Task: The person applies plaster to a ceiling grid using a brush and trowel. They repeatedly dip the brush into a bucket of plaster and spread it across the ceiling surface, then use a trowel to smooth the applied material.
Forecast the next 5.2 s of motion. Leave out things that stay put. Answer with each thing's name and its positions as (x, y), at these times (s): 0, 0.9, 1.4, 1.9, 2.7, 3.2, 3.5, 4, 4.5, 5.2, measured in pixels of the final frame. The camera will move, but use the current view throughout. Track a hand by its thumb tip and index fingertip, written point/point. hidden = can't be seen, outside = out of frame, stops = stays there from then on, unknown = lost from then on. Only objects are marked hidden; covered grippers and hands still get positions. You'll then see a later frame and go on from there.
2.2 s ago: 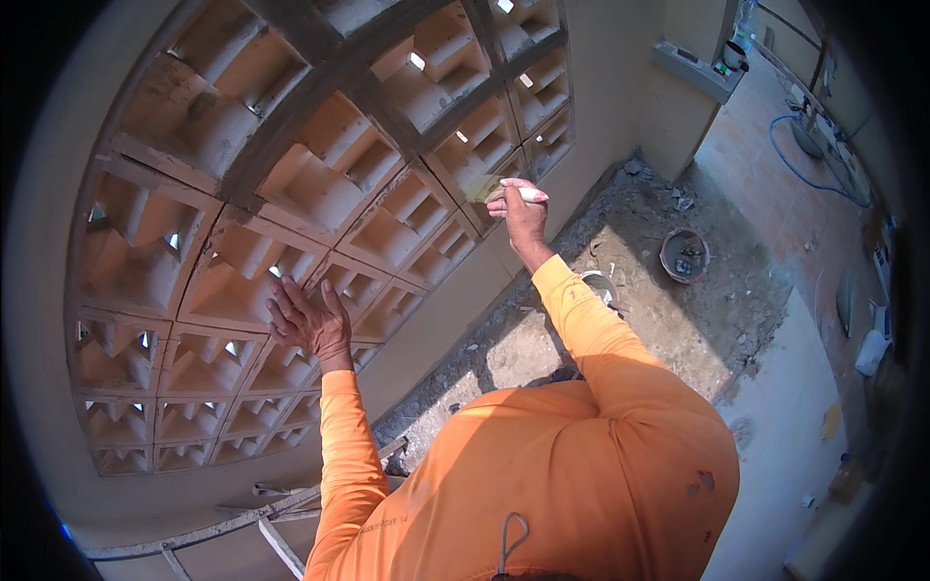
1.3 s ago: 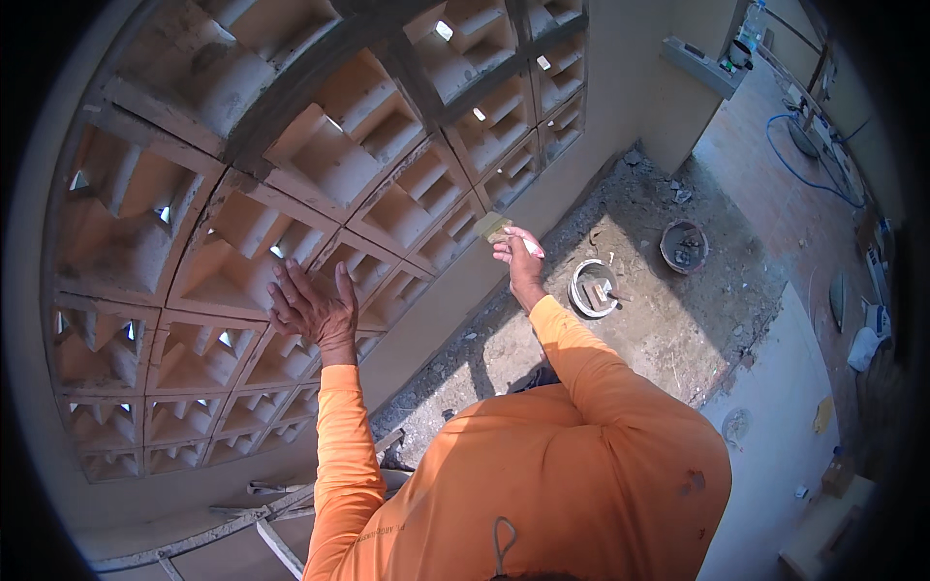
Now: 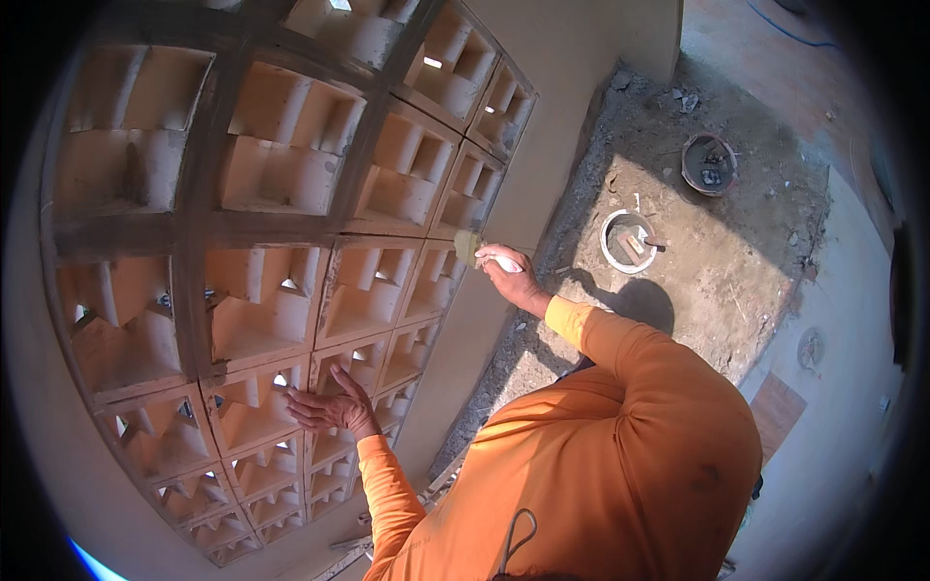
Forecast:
paintbrush with white handle: (481, 254) (514, 86) (523, 209) (679, 300) (751, 304) (738, 203) (743, 192) (742, 173) (698, 166) hidden
rectangular wooden float: (632, 248) (632, 248) (632, 248) (632, 248) (632, 248) (632, 248) (632, 248) (632, 248) (632, 248) (632, 267)
left hand: (332, 367)/(288, 391) (333, 364)/(286, 389) (334, 363)/(286, 389) (333, 356)/(285, 384) (493, 387)/(463, 372) (639, 251)/(619, 235) (680, 228)/(659, 222) (681, 292)/(669, 292) (652, 293)/(642, 290) (625, 278)/(627, 276)
right hand: (486, 258)/(475, 251) (527, 83)/(518, 81) (534, 216)/(525, 214) (673, 297)/(676, 304) (758, 303)/(756, 296) (739, 208)/(737, 204) (743, 194)/(741, 192) (745, 179)/(741, 179) (704, 170)/(704, 162) (652, 239)/(648, 233)

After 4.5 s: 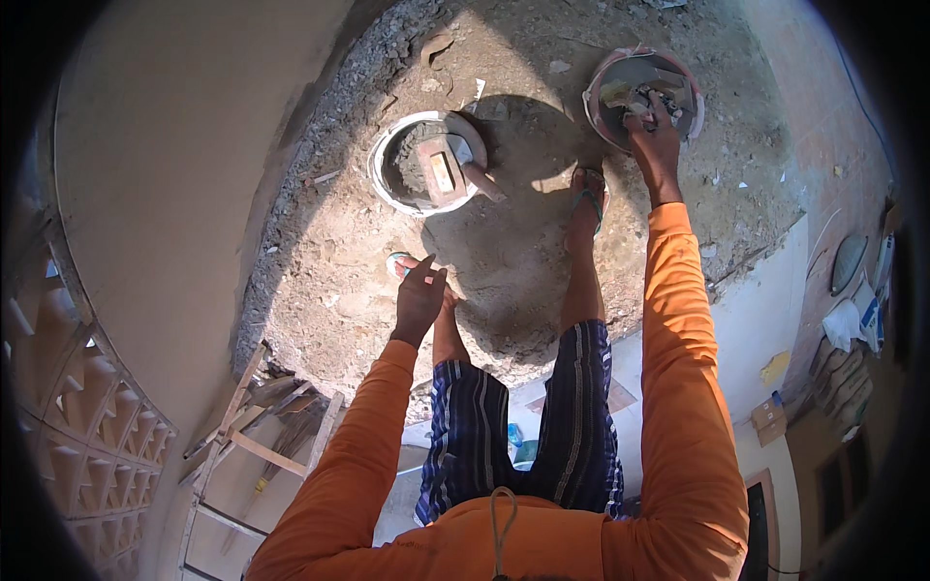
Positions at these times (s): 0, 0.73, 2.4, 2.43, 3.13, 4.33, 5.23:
pointed metal trowel: (465, 160) (454, 168) (227, 364) (226, 397) (196, 519) hidden hidden
rectangular wooden float: (440, 171) (421, 224) (269, 242) (255, 252) (185, 533) outside (149, 545)
left hand: (443, 270)/(432, 254) (400, 240)/(411, 229) (238, 275)/(258, 233) (224, 284)/(242, 241) (176, 542)/(168, 542) unknown
right hand: (635, 115)/(645, 100) (476, 175)/(475, 159) (356, 508)/(325, 474) (350, 522)/(315, 491) (255, 568)/(205, 559) unknown

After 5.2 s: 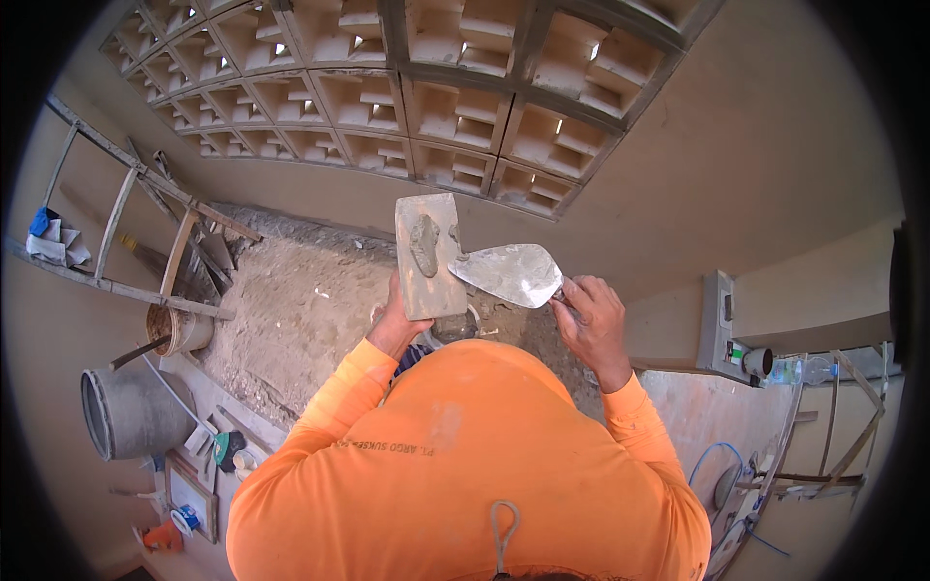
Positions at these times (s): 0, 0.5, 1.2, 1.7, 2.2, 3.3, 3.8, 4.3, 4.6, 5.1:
pointed metal trowel: (517, 275) (529, 239) (545, 146) (555, 139) (543, 137) (527, 138) (527, 145) (495, 227) (501, 232) (535, 173)
rectangular wooden float: (432, 256) (445, 276) (378, 277) (376, 278) (373, 273) (377, 268) (383, 268) (421, 258) (443, 266) (426, 279)
left hand: (412, 258)/(429, 251) (436, 277)/(441, 258) (360, 277)/(375, 270) (358, 280)/(373, 274) (356, 276)/(371, 268) (366, 272)/(380, 265) (369, 269)/(381, 265) (404, 260)/(417, 257) (436, 261)/(443, 262) (414, 263)/(428, 268)
right hand: (562, 305)/(566, 286) (559, 277)/(566, 258) (545, 186)/(555, 191) (551, 182)/(556, 191) (540, 183)/(544, 188) (532, 185)/(530, 197) (536, 186)/(541, 196) (532, 263)/(545, 278) (544, 261)/(561, 267) (553, 212)/(565, 209)

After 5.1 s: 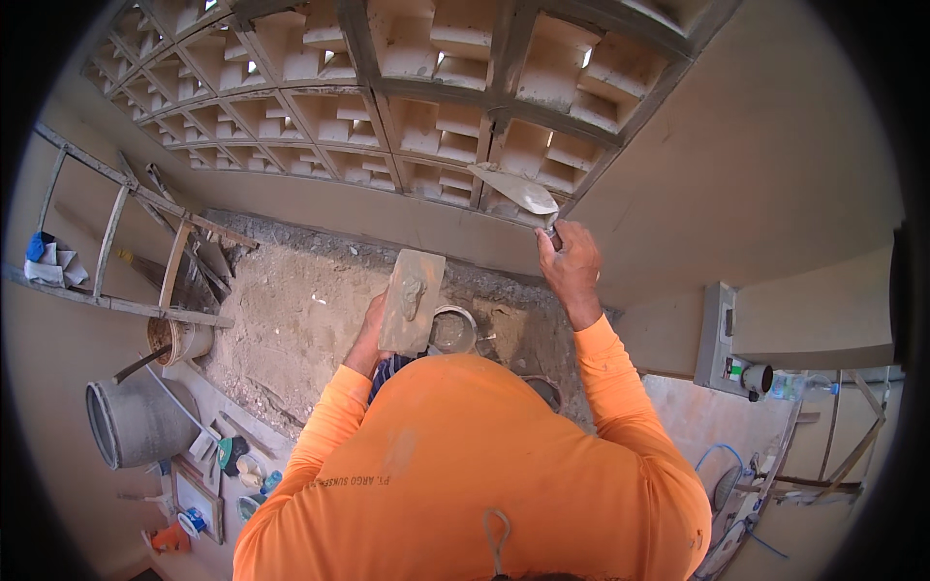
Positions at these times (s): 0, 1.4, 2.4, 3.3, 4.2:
pointed metal trowel: (523, 192) (549, 150) (525, 176) (562, 143) (514, 180)
rectangular wooden float: (411, 302) (383, 299) (367, 294) (378, 298) (359, 301)
left hand: (399, 287)/(413, 291) (369, 296)/(383, 291) (352, 298)/(364, 291) (363, 298)/(379, 294) (344, 304)/(356, 298)
right hand: (542, 233)/(555, 230) (557, 197)/(569, 213) (538, 212)/(550, 214) (565, 192)/(574, 197) (524, 222)/(524, 223)

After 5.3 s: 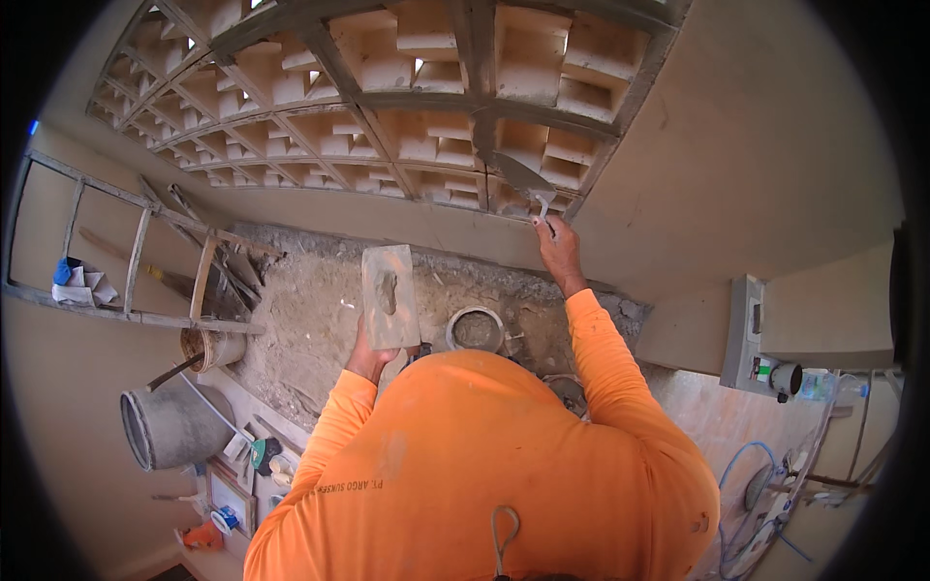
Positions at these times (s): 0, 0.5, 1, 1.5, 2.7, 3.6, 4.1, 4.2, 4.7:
pointed metal trowel: (526, 179) (497, 265) (495, 269) (521, 201) (521, 177) (536, 174) (530, 198) (531, 197) (536, 178)
rectangular wooden float: (391, 296) (430, 280) (455, 293) (421, 303) (376, 317) (379, 313) stops
left hand: (376, 300)/(387, 294) (413, 282)/(426, 278) (438, 277)/(452, 286) (406, 285)/(424, 290) (361, 317)/(372, 313) stops
right hand: (537, 221)/(541, 223) (544, 305)/(549, 298) (542, 305)/(552, 299) (547, 243)/(556, 234) (544, 217)/(554, 208) (546, 220)/(559, 215) (545, 236)/(555, 228) (545, 234)/(556, 225) (555, 223)/(566, 219)

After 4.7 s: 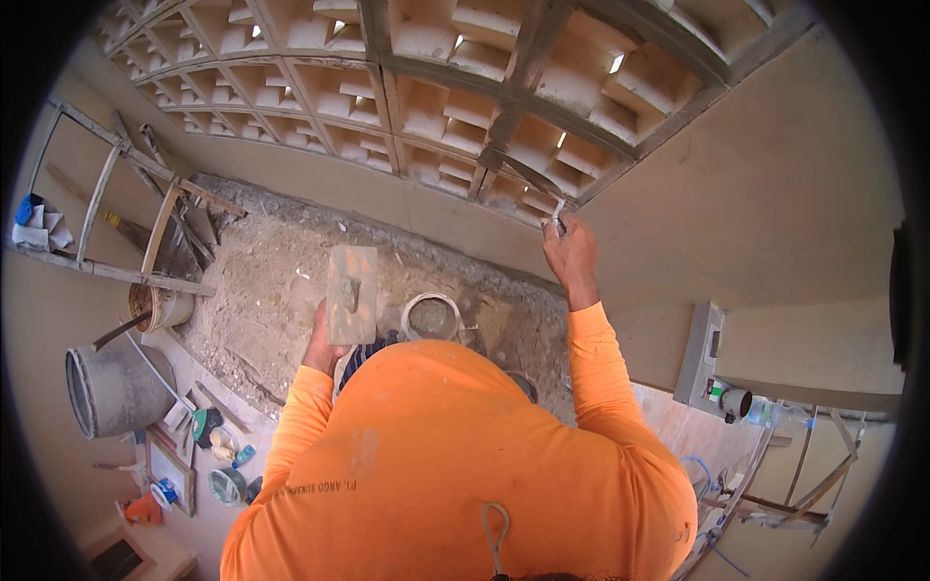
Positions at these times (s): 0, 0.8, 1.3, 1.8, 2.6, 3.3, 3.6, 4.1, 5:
pointed metal trowel: (536, 179) (537, 195) (531, 193) (518, 204) (530, 201) (522, 210) (502, 258) (391, 254) (490, 243)
rectangular wooden float: (353, 295) (347, 293) (347, 290) (345, 296) (350, 289) (354, 277) (364, 258) (382, 209) (360, 209)
left hand: (336, 292)/(349, 289) (328, 293)/(341, 287) (332, 290)/(345, 286) (329, 298)/(341, 293) (332, 290)/(346, 286) (339, 278)/(352, 272) (350, 257)/(363, 254) (368, 203)/(380, 206) (348, 203)/(360, 206)
right hand: (548, 226)/(557, 223) (550, 230)/(561, 230) (549, 229)/(556, 228) (534, 238)/(538, 246) (545, 235)/(552, 241) (532, 243)/(541, 247) (516, 303)/(527, 294) (434, 288)/(452, 277) (473, 293)/(469, 291)

